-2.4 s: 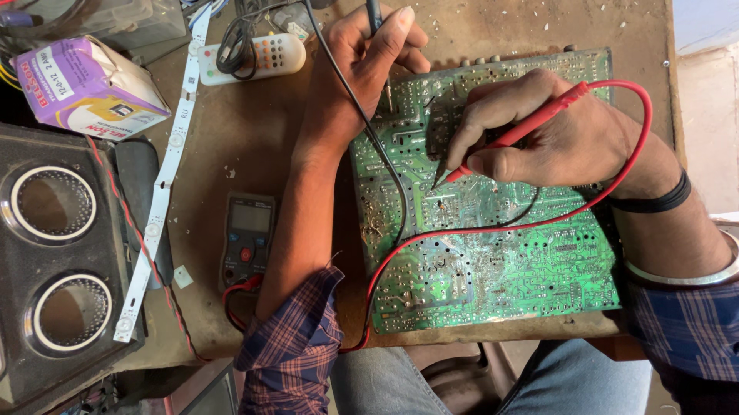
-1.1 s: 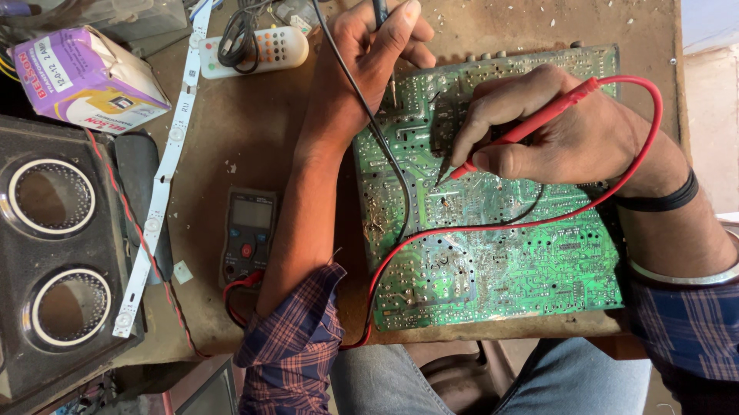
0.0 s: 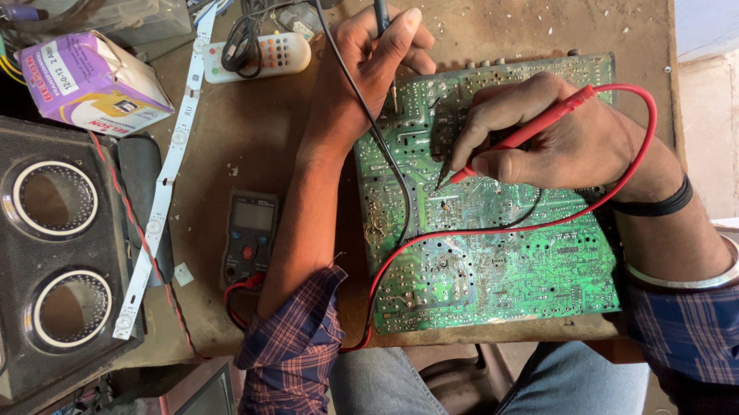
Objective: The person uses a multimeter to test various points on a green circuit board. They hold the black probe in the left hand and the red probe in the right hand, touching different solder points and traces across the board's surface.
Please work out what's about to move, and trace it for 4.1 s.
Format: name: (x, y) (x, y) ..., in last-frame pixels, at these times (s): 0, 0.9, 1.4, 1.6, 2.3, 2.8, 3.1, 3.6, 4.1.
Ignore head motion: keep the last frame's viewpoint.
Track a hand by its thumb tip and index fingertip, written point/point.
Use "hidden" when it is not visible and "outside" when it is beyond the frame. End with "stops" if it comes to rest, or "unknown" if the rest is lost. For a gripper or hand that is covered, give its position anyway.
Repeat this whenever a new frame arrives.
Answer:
red multimeter probe: (525, 131) (526, 131) (526, 130) (526, 130) (527, 131) (526, 132) (526, 131) (529, 132) (571, 67)
right hand: (483, 173)/(463, 168) (484, 171)/(463, 167) (482, 171)/(464, 167) (481, 172)/(463, 168) (481, 172)/(464, 168) (481, 172)/(463, 168) (482, 172)/(463, 166) (486, 172)/(464, 168) (527, 80)/(502, 76)

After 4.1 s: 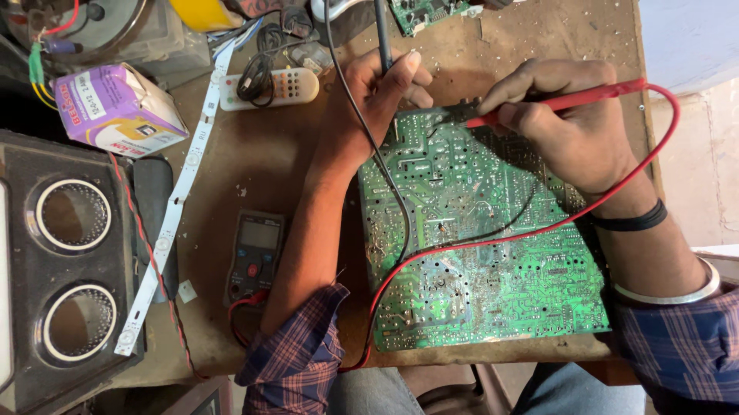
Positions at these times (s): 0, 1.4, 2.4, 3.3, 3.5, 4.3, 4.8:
red multimeter probe: (551, 104) (531, 103) (537, 101) (545, 100) stops
right hand: (513, 114)/(491, 110) (484, 108)/(480, 100) (492, 100)/(484, 100) (512, 111)/(487, 111) (510, 110)/(485, 110) (510, 106)/(487, 107) (514, 116)/(488, 116)

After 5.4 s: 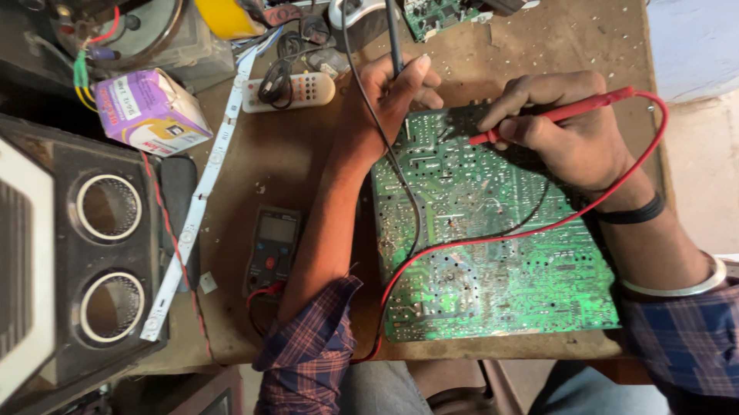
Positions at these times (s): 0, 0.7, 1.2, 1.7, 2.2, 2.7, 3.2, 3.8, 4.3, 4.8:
red multimeter probe: (552, 115) (548, 113) (557, 112) (540, 126) (536, 99) (467, 161) (394, 171) (495, 172) (490, 163) (500, 163)
black multimeter probe: (397, 62) (397, 56) (396, 58) (399, 59) (397, 56) (353, 69) (248, 150) (356, 79) stops
left hand: (422, 63)/(431, 81) (423, 60)/(432, 79) (422, 62)/(432, 82) (425, 58)/(434, 80) (422, 61)/(430, 79) (381, 83)/(389, 101) (277, 148)/(292, 161) (376, 75)/(387, 85) (379, 77)/(391, 87) (383, 70)/(395, 84)
right hand: (512, 130)/(489, 127) (505, 126)/(485, 123) (524, 118)/(489, 122) (506, 138)/(482, 143) (502, 101)/(491, 50) (455, 181)/(424, 169) (351, 175)/(345, 173) (449, 189)/(438, 171) (444, 190)/(434, 179) (453, 194)/(443, 184)

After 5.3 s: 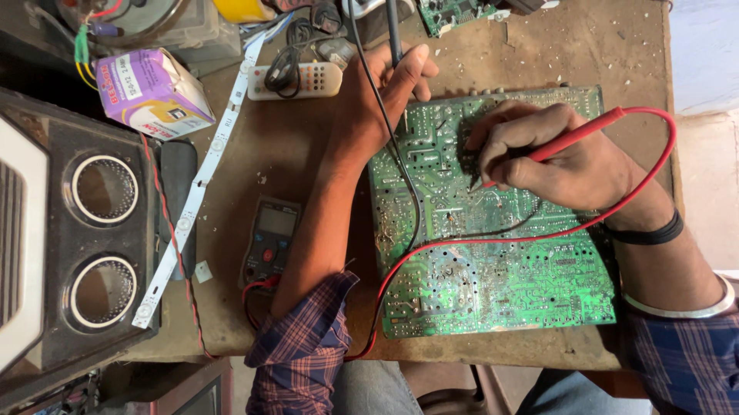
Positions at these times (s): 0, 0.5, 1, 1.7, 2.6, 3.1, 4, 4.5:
black multimeter probe: (396, 55) (396, 55) (398, 53) (396, 52) (396, 55) (392, 55) (396, 41) (395, 40)
right hand: (505, 178)/(495, 180) (504, 179)/(492, 183) (502, 180)/(489, 184) (500, 182)/(491, 182) (510, 189)/(514, 205) (507, 193)/(514, 207) (514, 185)/(509, 201) (530, 183)/(512, 197)

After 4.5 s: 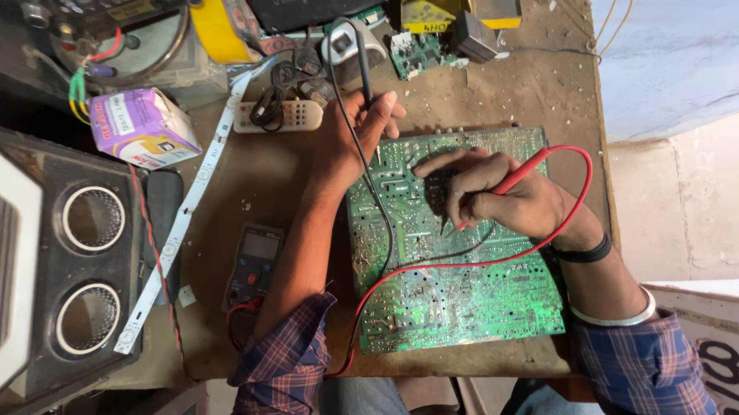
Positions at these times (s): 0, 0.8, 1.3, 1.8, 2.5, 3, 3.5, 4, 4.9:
red multimeter probe: (505, 186) (503, 187) (501, 185) (483, 187) (484, 190) (480, 190) (475, 197) (471, 200) (474, 207)
black multimeter probe: (367, 92) (365, 96) (361, 99) (365, 105) stops
right hand: (479, 216)/(466, 227) (472, 214)/(461, 226) (473, 216)/(456, 224) (442, 204)/(434, 196) (441, 208)/(433, 194) (438, 209)/(431, 196) (437, 216)/(436, 199) (436, 224)/(430, 211) (436, 234)/(437, 223)

